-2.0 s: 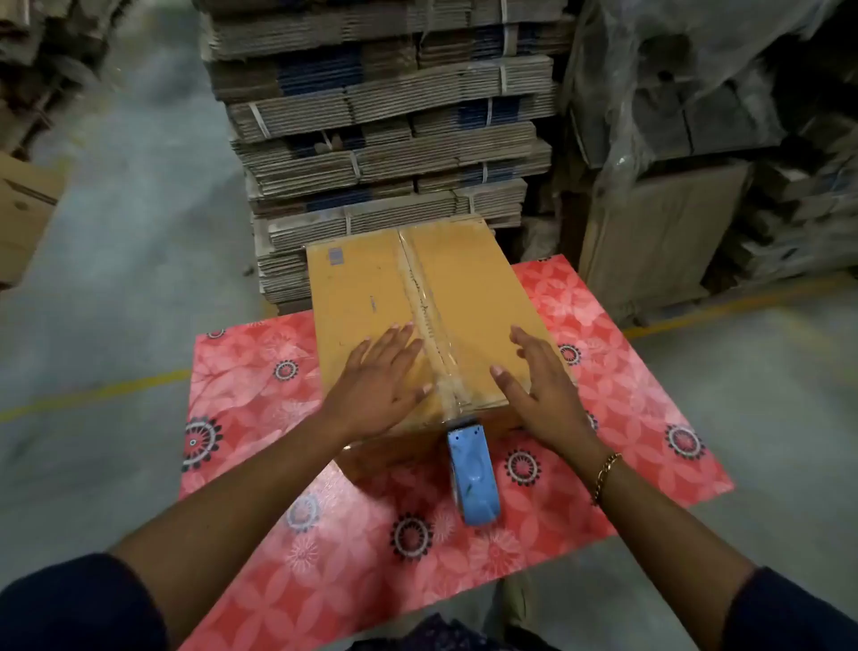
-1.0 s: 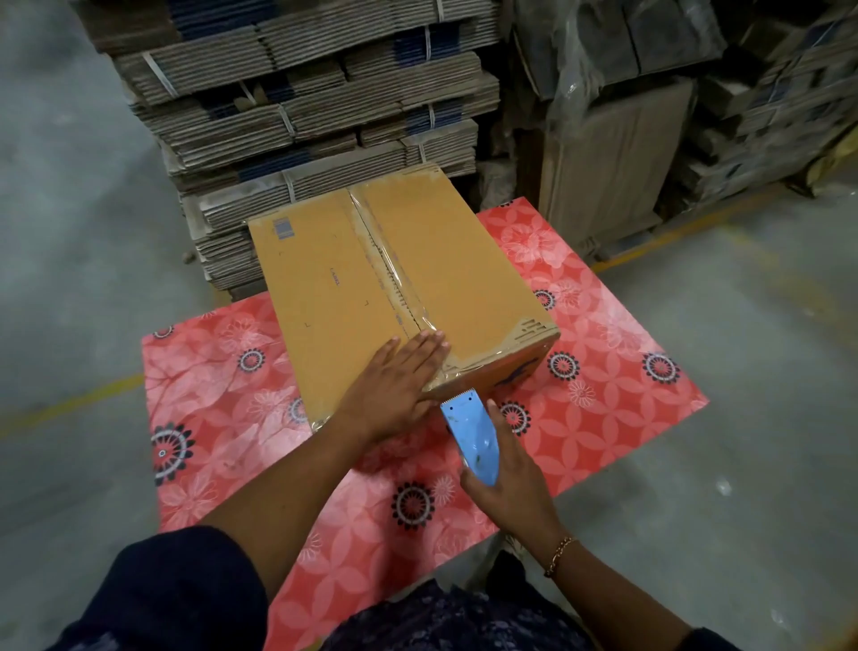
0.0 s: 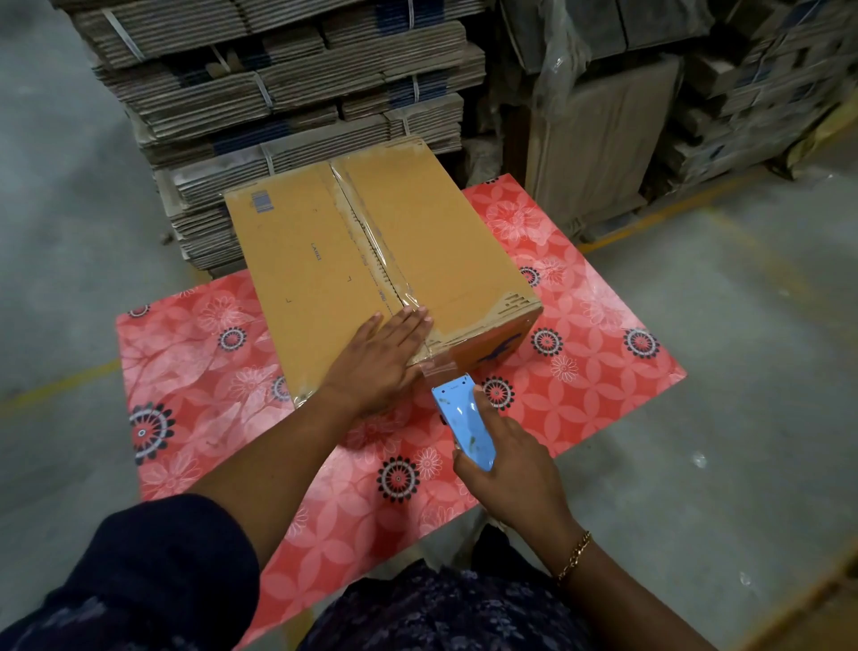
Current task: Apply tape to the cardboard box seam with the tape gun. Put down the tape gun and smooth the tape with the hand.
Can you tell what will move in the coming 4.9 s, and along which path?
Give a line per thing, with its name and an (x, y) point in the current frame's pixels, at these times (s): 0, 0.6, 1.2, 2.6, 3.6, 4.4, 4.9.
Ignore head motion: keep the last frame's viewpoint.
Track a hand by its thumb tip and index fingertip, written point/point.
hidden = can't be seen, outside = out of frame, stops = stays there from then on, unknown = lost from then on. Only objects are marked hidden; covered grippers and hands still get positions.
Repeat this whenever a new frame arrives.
blue tape gun with clear tape roll: (465, 421) (472, 433) (493, 426) (467, 443) stops
left hand: (424, 361)/(427, 313) (428, 360)/(428, 312) (426, 360)/(426, 315) (427, 359)/(425, 313) (430, 364)/(427, 314) (431, 387)/(437, 397) (424, 376)/(433, 391)
right hand: (458, 452)/(479, 380) (464, 459)/(480, 392) (450, 422)/(457, 419) (459, 372)/(449, 367) (460, 381)/(455, 385) (454, 382)/(450, 380) (445, 373)/(447, 373)

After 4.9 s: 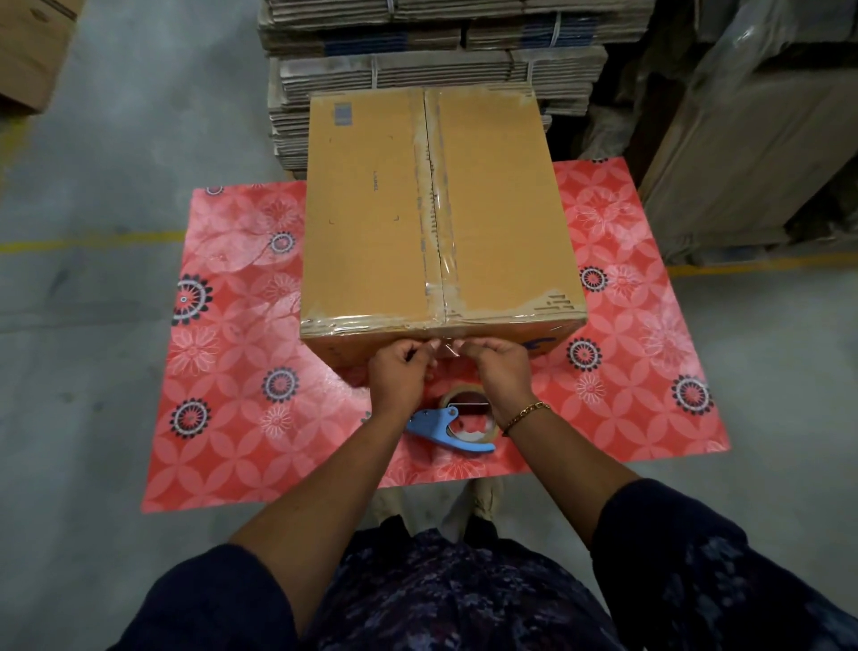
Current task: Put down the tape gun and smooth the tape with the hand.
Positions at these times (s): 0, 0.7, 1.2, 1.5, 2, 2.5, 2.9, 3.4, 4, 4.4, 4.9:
left hand: (435, 342)/(438, 360) (430, 337)/(425, 356) (430, 364)/(413, 381) (445, 296)/(451, 263) (443, 295)/(451, 264) (445, 296)/(453, 264) (445, 295)/(453, 264) (448, 327)/(453, 270) (443, 334)/(451, 275) (439, 351)/(449, 275) (438, 343)/(445, 274)
right hand: (456, 347)/(458, 348) (465, 340)/(478, 332) (459, 337)/(466, 273) (464, 339)/(469, 274) (445, 330)/(469, 275) (440, 334)/(468, 273) (436, 327)/(471, 274) (453, 329)/(467, 273) (476, 334)/(470, 277) (459, 338)/(469, 284) (446, 334)/(468, 282)

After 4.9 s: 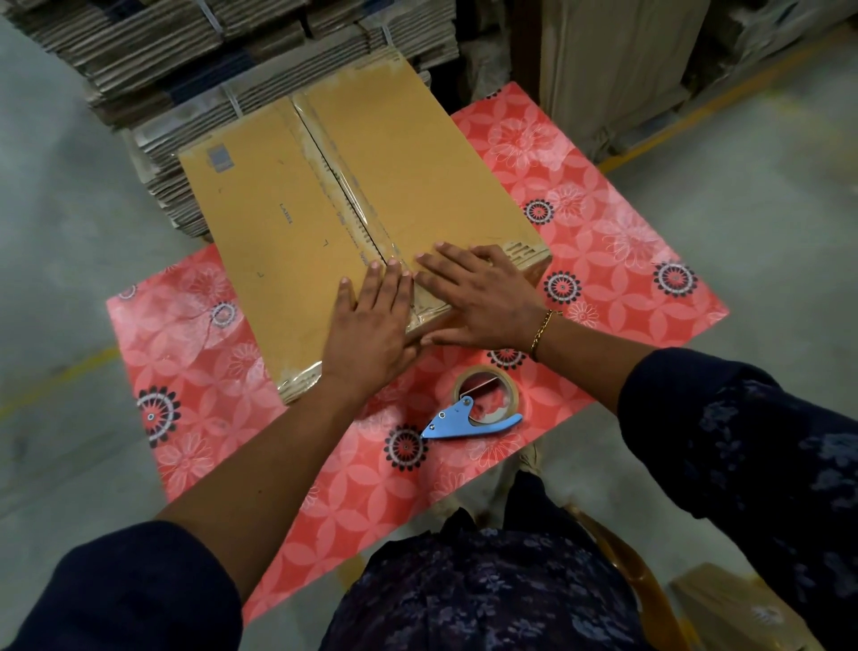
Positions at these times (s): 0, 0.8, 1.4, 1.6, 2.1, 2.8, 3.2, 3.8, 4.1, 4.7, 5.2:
brown cardboard box: (358, 219) (358, 219) (358, 219) (358, 219) (358, 219) (347, 239) (256, 249) (193, 288) (204, 328) stops
blue tape gun with clear tape roll: (476, 408) (476, 408) (476, 408) (476, 408) (476, 408) (476, 408) (476, 408) (476, 408) (476, 408) (477, 404) (406, 274)
left hand: (423, 343)/(398, 274) (418, 343)/(402, 273) (418, 339)/(400, 273) (409, 344)/(403, 273) (416, 341)/(400, 270) (292, 331)/(259, 335) (213, 358)/(205, 347) (176, 370)/(159, 370) (248, 394)/(225, 371) (371, 425)/(377, 435) (361, 275)/(487, 272)
right hand: (427, 333)/(424, 271) (427, 324)/(424, 270) (439, 327)/(426, 272) (456, 327)/(425, 271) (455, 332)/(449, 292) (499, 232)/(513, 217) (422, 251)/(436, 232) (393, 257)/(420, 248) (493, 363)/(503, 346) (497, 369)/(512, 378) (382, 191)/(353, 165)

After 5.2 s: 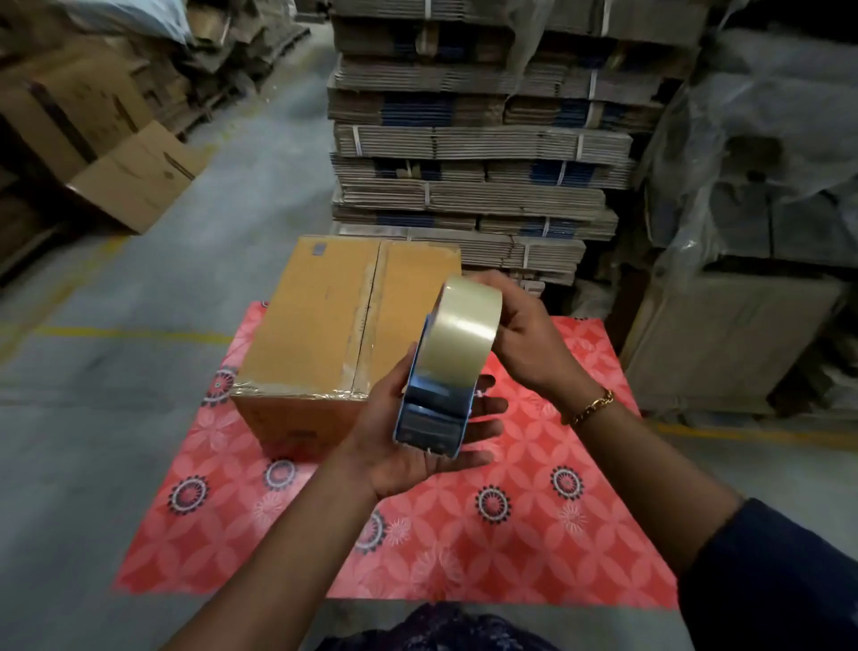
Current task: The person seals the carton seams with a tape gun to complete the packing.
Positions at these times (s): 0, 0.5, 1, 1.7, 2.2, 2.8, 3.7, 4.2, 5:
blue tape gun with clear tape roll: (449, 365) (399, 301) (382, 252) (395, 238) (383, 235) (380, 256) (402, 326) (419, 345) (413, 355)
left hand: (425, 351)/(494, 390) (368, 275)/(439, 299) (349, 236)/(424, 256) (357, 224)/(413, 235) (345, 216)/(420, 241) (339, 234)/(412, 255) (392, 328)/(408, 336) (405, 347)/(402, 344) (390, 432)/(404, 418)
right hand: (462, 316)/(455, 298) (468, 279)/(461, 250) (420, 326)/(400, 352) (417, 306)/(415, 327) (413, 312)/(412, 335) (416, 353)/(411, 374) (423, 405)/(427, 421) (418, 409)/(418, 426) (414, 416)/(410, 432)

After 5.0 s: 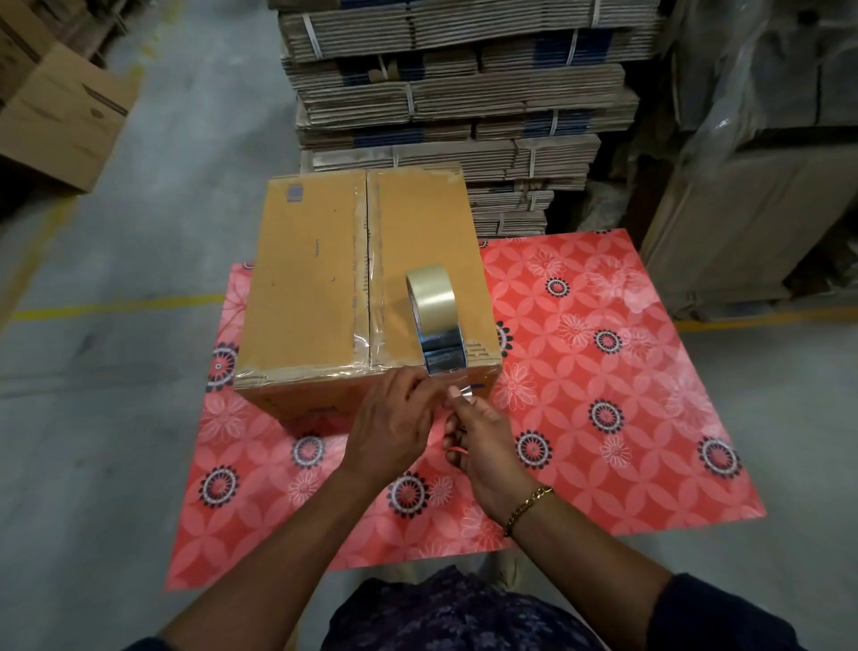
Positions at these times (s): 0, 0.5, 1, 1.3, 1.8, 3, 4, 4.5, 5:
left hand: (424, 409)/(436, 391) (434, 387)/(434, 389) (433, 395)/(437, 389) (423, 408)/(407, 365) (450, 399)/(446, 394) (452, 389)/(434, 391) (449, 391)/(437, 392) (447, 390)/(420, 390) (434, 392)/(417, 384)
right hand: (448, 390)/(446, 407) (452, 419)/(453, 419) (468, 391)/(467, 388) (469, 394)/(470, 392) (472, 395)/(472, 392) (473, 388)/(473, 393) (454, 388)/(453, 396) stops

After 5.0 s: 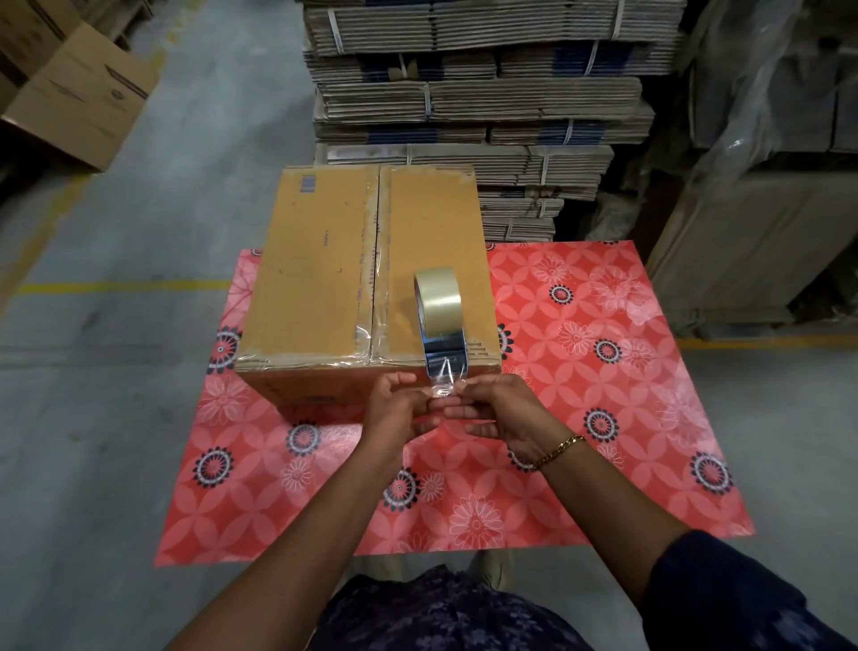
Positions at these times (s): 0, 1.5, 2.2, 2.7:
blue tape gun with clear tape roll: (441, 321) (441, 321) (493, 320) (622, 342)
left hand: (432, 388)/(416, 379) (398, 370)/(408, 370) (475, 294)/(509, 304) (619, 308)/(636, 325)
right hand: (454, 388)/(449, 389) (468, 300)/(466, 299) (507, 300)/(485, 311) (638, 325)/(613, 331)

